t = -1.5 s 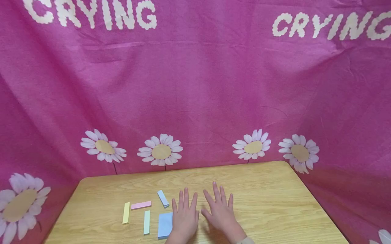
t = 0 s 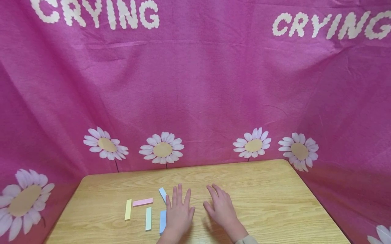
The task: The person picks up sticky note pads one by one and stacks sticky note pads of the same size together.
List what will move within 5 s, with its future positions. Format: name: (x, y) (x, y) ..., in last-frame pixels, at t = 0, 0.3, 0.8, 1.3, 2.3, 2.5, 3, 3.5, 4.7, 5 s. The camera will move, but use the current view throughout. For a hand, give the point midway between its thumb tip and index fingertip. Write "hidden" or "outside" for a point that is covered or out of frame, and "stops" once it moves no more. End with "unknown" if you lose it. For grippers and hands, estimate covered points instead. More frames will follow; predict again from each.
large blue sticky note pad: (166, 222) (166, 222) (166, 222) (166, 222) (166, 222) (166, 222) (166, 222) (167, 221) (173, 222) (179, 222)
left hand: (194, 195) (186, 197) (174, 205) (164, 216) (163, 228) (164, 228) (165, 226) (165, 227) (171, 228) (177, 229)
right hand: (208, 191) (204, 194) (197, 200) (191, 207) (183, 223) (182, 225) (181, 225) (178, 224) (184, 223) (190, 224)

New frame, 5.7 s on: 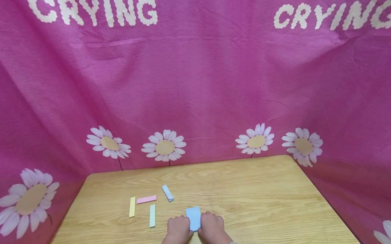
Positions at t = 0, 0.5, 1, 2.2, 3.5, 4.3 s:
large blue sticky note pad: (193, 219) (195, 219) (195, 219) (198, 219) (199, 219) (202, 221)
left hand: (192, 225) (192, 226) (193, 225) (191, 220) (198, 222) (196, 216)
right hand: (205, 221) (205, 222) (205, 222) (208, 216) (213, 214) (211, 223)

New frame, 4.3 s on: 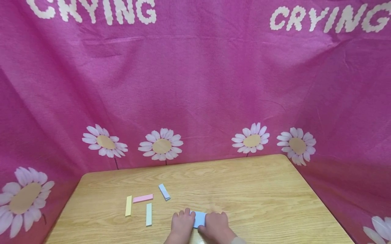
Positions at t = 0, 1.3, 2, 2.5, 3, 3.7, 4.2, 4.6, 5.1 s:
large blue sticky note pad: (199, 220) (199, 221) (200, 222) (199, 221) (200, 219) (202, 218) (209, 216) (214, 215) (213, 215)
left hand: (193, 215) (191, 212) (197, 217) (200, 227) (197, 224) (199, 223) (206, 221) (209, 220) (197, 216)
right hand: (208, 221) (209, 222) (211, 224) (212, 222) (212, 222) (213, 221) (220, 220) (226, 220) (227, 219)

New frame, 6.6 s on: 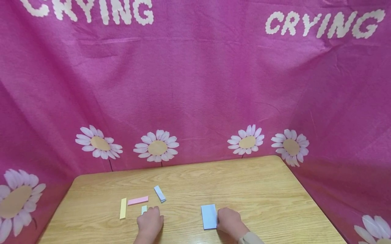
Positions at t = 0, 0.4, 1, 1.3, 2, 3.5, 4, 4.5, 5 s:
left hand: (164, 212) (161, 212) (157, 211) (154, 210) (148, 214) (149, 214) (151, 214) stops

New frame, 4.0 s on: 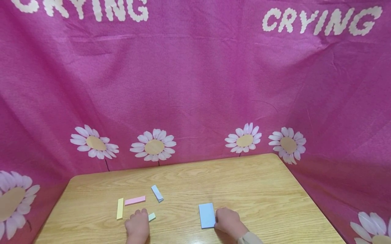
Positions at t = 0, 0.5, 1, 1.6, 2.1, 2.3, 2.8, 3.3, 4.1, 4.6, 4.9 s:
left hand: (148, 214) (150, 215) (151, 215) (153, 214) (155, 215) (155, 215) (155, 215) (157, 217) (151, 216) stops

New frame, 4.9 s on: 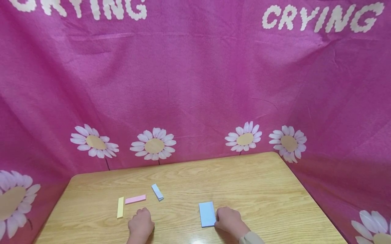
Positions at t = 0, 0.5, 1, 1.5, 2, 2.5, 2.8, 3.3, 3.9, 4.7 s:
left hand: (153, 216) (151, 214) (151, 216) (151, 215) (149, 210) (145, 208) (143, 207) (140, 206) (136, 204) (132, 205)

